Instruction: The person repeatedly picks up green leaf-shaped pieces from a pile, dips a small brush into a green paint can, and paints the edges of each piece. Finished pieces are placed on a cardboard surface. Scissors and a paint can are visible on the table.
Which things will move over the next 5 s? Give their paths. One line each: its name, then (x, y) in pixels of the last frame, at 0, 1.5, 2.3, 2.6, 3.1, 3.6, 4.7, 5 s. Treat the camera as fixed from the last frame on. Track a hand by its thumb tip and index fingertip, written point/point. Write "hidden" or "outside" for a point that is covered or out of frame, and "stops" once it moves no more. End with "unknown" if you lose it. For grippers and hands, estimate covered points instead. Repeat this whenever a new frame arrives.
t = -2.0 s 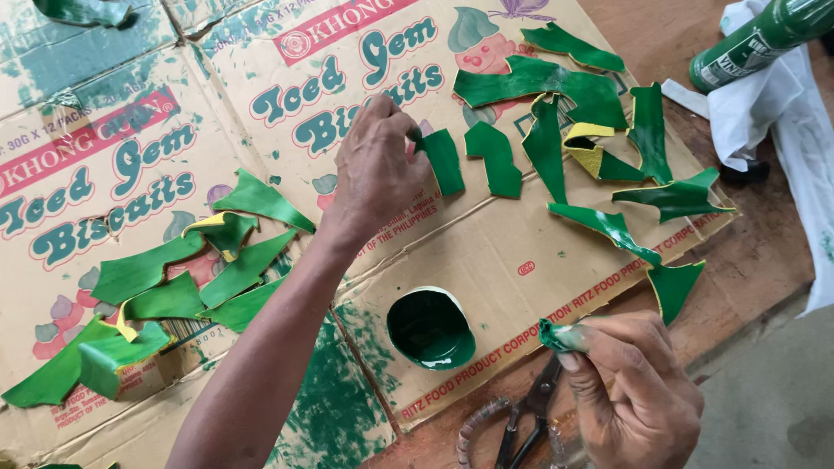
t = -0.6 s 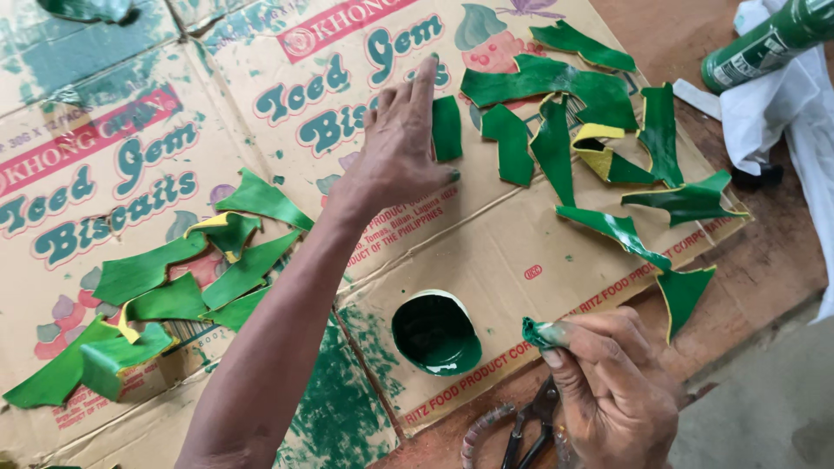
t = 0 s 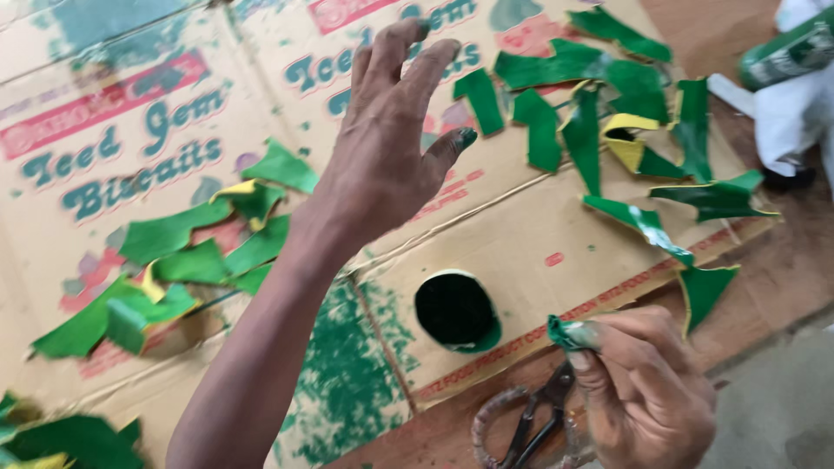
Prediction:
small paint-soaked dauber: (564, 332) (387, 432) (431, 329) (443, 299) (310, 339) (312, 333) (353, 403) (374, 374)
flared triangular green piece: (280, 168) (315, 377) (322, 373) (328, 379) (317, 390) (320, 395) (325, 379) (327, 380)
left hand: (453, 144)/(448, 49) (297, 356)/(292, 321) (324, 400)/(310, 355) (313, 400)/(307, 358) (311, 439)/(292, 413) (310, 445)/(293, 426) (317, 436)/(304, 434) (316, 439)/(305, 429)
right hand: (573, 339)/(587, 326) (403, 442)/(396, 431) (453, 292)/(441, 285) (464, 296)/(448, 285) (322, 346)/(308, 333) (322, 338)/(311, 327) (365, 401)/(350, 396) (377, 374)/(366, 373)

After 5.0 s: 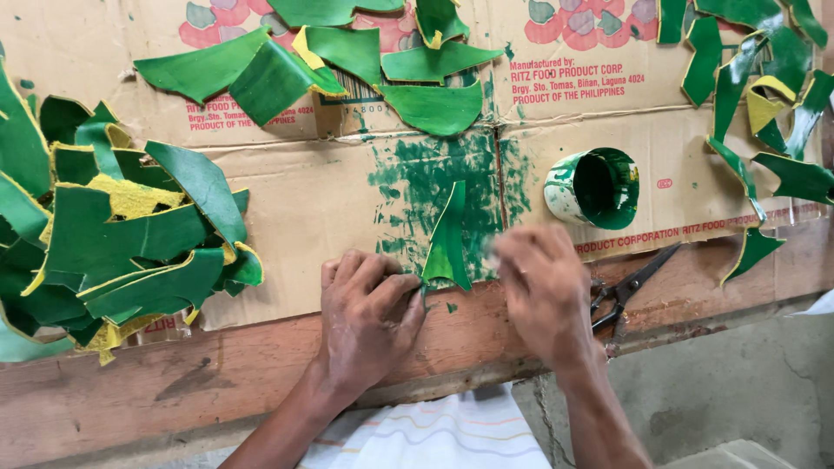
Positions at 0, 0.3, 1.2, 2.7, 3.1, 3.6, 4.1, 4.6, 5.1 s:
small paint-soaked dauber: (491, 253) (445, 202) (465, 184) (433, 272) (489, 280) (476, 248) (516, 330) (758, 361) (764, 338)
flared triangular green piece: (447, 244) (444, 249) (449, 252) (450, 236) (453, 249) (458, 247) (483, 252) (793, 155) (739, 233)
left hand: (421, 297)/(417, 284) (420, 295)/(416, 282) (417, 300)/(417, 279) (408, 302)/(408, 282) (382, 260)/(408, 221) (462, 203)/(499, 205) (463, 225)/(464, 222) (716, 114)/(766, 92) (709, 200)/(735, 201)
right hand: (490, 254)/(485, 249) (451, 213)/(448, 202) (470, 191)/(469, 175) (437, 280)/(434, 268) (495, 289)/(490, 278) (484, 259)/(478, 244) (532, 349)/(538, 327) (743, 370)/(800, 357) (755, 348)/(792, 336)

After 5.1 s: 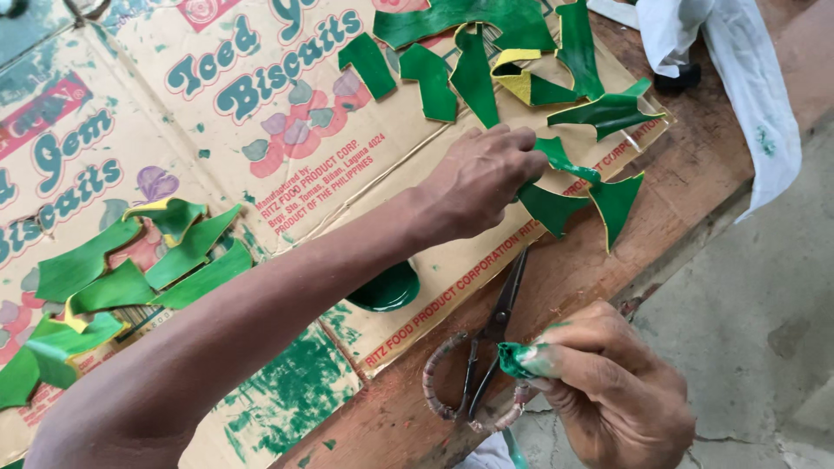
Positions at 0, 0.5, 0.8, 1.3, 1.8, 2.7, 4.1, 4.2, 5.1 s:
small paint-soaked dauber: (517, 360) (530, 355) (457, 416) (381, 451) (402, 462) (482, 453) (240, 318) (237, 328) (201, 346)
half-moon green piece: (208, 279) (208, 279) (208, 279) (208, 279) (208, 279) (208, 279) (118, 429) (152, 466) (146, 430)
left hand: (510, 188)/(528, 180) (534, 201)/(556, 177) (309, 222)/(326, 192) (335, 396)/(335, 374) (536, 300)/(541, 256) (544, 350)/(552, 305) (129, 429)/(114, 398) (157, 448)/(159, 418) (220, 412)/(179, 385)
right hand: (519, 371)/(536, 347) (531, 367)/(552, 342) (473, 425)/(475, 409) (389, 460)/(396, 447) outside/(424, 455) (481, 453)/(503, 447) (248, 322)/(231, 313) (247, 327)/(229, 319) (217, 346)/(195, 340)

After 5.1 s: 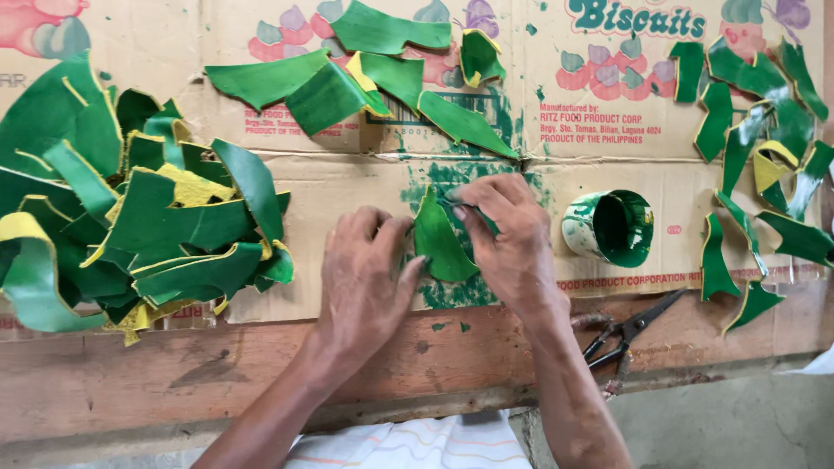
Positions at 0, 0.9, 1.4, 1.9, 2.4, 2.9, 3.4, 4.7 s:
small paint-soaked dauber: (451, 202) (477, 288) (433, 219) (475, 278) (430, 266) (456, 203) (453, 246) (515, 354)
left hand: (420, 266)/(408, 221) (414, 274)/(413, 230) (398, 261)/(401, 223) (392, 259)/(394, 218) (389, 256)/(391, 222) (405, 205)/(415, 188) (420, 277)/(412, 223) (478, 304)/(451, 200)
right hand: (461, 211)/(457, 194) (495, 299)/(478, 289) (448, 226)/(438, 215) (484, 278)/(473, 277) (452, 268)/(434, 261) (471, 206)/(459, 196) (469, 248)/(458, 240) (532, 368)/(526, 350)

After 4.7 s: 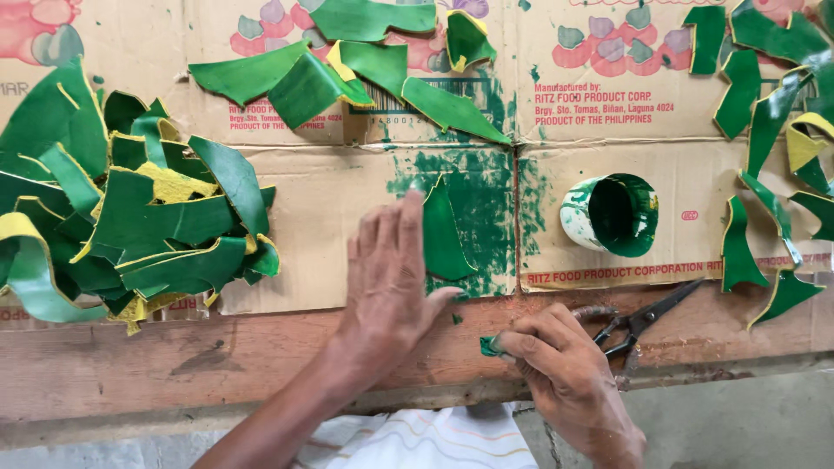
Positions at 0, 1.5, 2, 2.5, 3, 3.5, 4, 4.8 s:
small paint-soaked dauber: (493, 345) (574, 328) (585, 336) outside outside outside (651, 318) (574, 296)
half-moon green piece: (444, 234) (442, 217) (449, 219) (717, 171) (690, 197) (720, 186) stops
small curled green-yellow piece: (468, 40) (468, 40) (468, 40) (468, 40) (468, 40) (468, 40) (463, 46) (465, 231)
left hand: (454, 293)/(414, 186) (457, 162)/(454, 152) (480, 165)/(465, 160) (773, 85)/(749, 100) (741, 132)/(728, 134) outside (457, 79)/(477, 32) (455, 244)/(461, 222)
right hand: (512, 359)/(502, 341) (574, 337)/(592, 320) (588, 347)/(607, 334) outside outside outside (652, 331)/(679, 314) (581, 307)/(593, 293)

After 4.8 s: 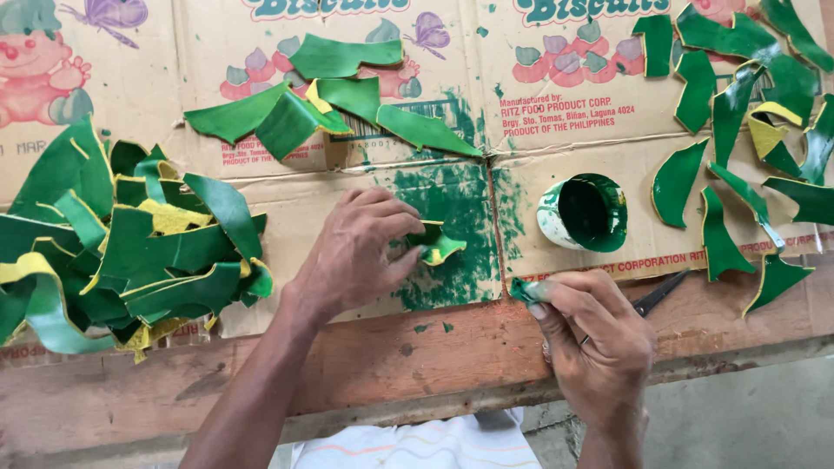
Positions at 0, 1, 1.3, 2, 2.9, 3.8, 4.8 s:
small paint-soaked dauber: (525, 290) (591, 202) (613, 196) (427, 219) (422, 222) (425, 255) (439, 286)
left hand: (416, 253)/(418, 233) (422, 284)/(425, 245) (422, 282)/(427, 243) (424, 288)/(385, 216) (421, 288)/(381, 218) (388, 244)/(409, 216) (403, 233)/(425, 220)
right hand: (534, 300)/(542, 285) (601, 211)/(600, 187) (616, 205)/(617, 187) (439, 226)/(427, 211) (439, 236)/(425, 218) (450, 268)/(426, 252) (466, 303)/(442, 285)

